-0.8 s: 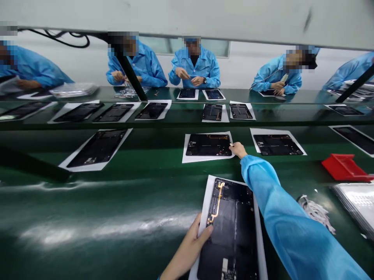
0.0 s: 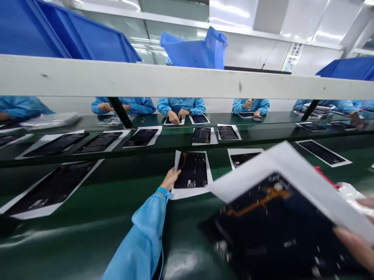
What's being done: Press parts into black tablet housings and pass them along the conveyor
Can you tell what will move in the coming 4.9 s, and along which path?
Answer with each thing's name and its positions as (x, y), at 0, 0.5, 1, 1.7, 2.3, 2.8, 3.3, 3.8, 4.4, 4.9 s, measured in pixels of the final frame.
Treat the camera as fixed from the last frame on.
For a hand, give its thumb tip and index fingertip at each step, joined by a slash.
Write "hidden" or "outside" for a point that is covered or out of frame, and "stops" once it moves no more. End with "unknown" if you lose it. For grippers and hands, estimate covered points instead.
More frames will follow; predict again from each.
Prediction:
black tablet housing on white sheet: (192, 170) (187, 183) stops
black tweezers with cream tape: hidden hidden (301, 237) (260, 257) (261, 258) (261, 257) (257, 257) (261, 261) (263, 259) (257, 247)

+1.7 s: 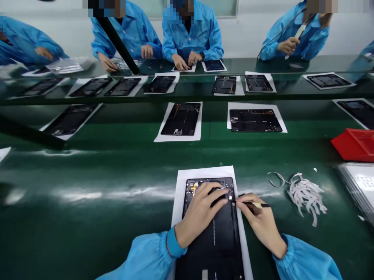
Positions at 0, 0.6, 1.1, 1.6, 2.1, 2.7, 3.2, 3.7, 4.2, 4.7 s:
black tweezers with cream tape: (256, 205) (257, 205) (258, 205) (253, 204) (256, 207) (259, 207) (256, 196) (257, 204) (268, 208) (227, 242)
left hand: (226, 200)/(230, 191) (221, 200)/(223, 204) (221, 201)/(222, 204) (221, 202)/(222, 203) (222, 200)/(222, 204) (222, 199)/(222, 197) (223, 198)/(223, 199) (223, 198)/(223, 200) (214, 201)/(218, 189) (211, 222)/(213, 226)
right hand: (239, 203)/(238, 204) (240, 202)/(239, 204) (240, 202)/(239, 204) (235, 201)/(234, 202) (240, 204)/(237, 204) (241, 203)/(240, 206) (238, 197)/(238, 198) (239, 201)/(238, 203) (247, 200)/(245, 202) (227, 234)/(217, 222)

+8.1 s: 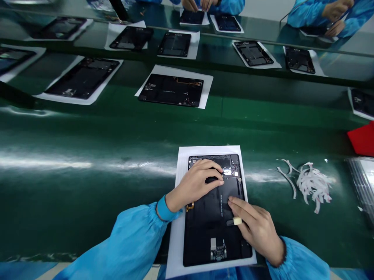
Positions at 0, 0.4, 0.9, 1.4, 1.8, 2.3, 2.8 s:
black tweezers with cream tape: (237, 221) (229, 260) (239, 194) (235, 188) (227, 180) (227, 180) (247, 186)
left hand: (222, 182)/(222, 182) (214, 177)/(220, 171) (220, 277)/(227, 246) (222, 267)/(228, 233) (222, 267)/(227, 235) (225, 277)/(221, 224) (225, 215)/(221, 188)
right hand: (241, 214)/(227, 204) (226, 245)/(229, 249) (232, 184)/(228, 181) (226, 185)/(222, 189) (226, 178)/(218, 180) (224, 177)/(217, 176) (243, 177)/(239, 173)

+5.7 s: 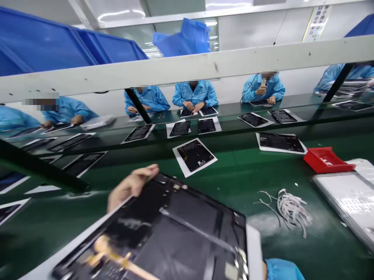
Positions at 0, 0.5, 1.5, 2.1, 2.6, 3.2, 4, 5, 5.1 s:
black tablet housing on white sheet: (195, 156) (192, 153) (179, 153) stops
black tablet housing on white sheet: (167, 241) (228, 223) (220, 228) stops
black tweezers with cream tape: hidden (263, 222) (257, 196) (254, 198) (255, 196) (249, 197) (258, 195) (215, 279) outside
left hand: (138, 197)/(132, 198) (200, 173)/(201, 167) (231, 201)/(233, 187) (230, 196)/(232, 198) (226, 199)/(229, 199) (227, 198)/(229, 197) (224, 201)/(225, 188) (208, 271)/(208, 277) (214, 263)/outside
right hand: (231, 227)/(219, 252) (246, 221)/(243, 215) (251, 192)/(245, 202) (242, 195)/(241, 198) (243, 194)/(243, 193) (238, 197)/(235, 197) (245, 193)/(244, 196) (220, 261)/(208, 258) (227, 271)/(213, 260)

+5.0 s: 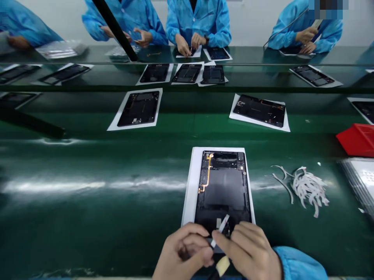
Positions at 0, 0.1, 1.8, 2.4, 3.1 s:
black tweezers with cream tape: (223, 265) (232, 275) (302, 202) (236, 207) (236, 207)
white backing strip: (220, 231) (222, 228) (294, 184) hidden hidden
left hand: (212, 247)/(209, 245) (220, 242)/(218, 250) (222, 238)/(231, 246) (230, 173)/(229, 174) (229, 172)/(228, 174)
right hand: (230, 247)/(213, 235) (236, 254)/(219, 237) (308, 203)/(300, 191) (244, 206)/(232, 196) (245, 204)/(233, 194)

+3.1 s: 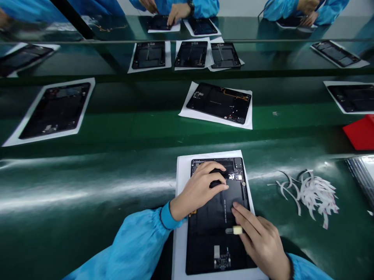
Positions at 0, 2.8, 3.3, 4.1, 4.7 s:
black tablet housing on white sheet: (220, 214) (184, 103) (160, 110) stops
black tablet housing on white sheet: (219, 103) hidden (199, 237) stops
black tweezers with cream tape: (237, 230) (221, 104) (249, 192) (257, 210) (258, 213)
right hand: (247, 226)/(232, 211) (215, 103)/(218, 111) (224, 206)/(224, 202) (234, 204)/(234, 206) (235, 205)/(234, 209)

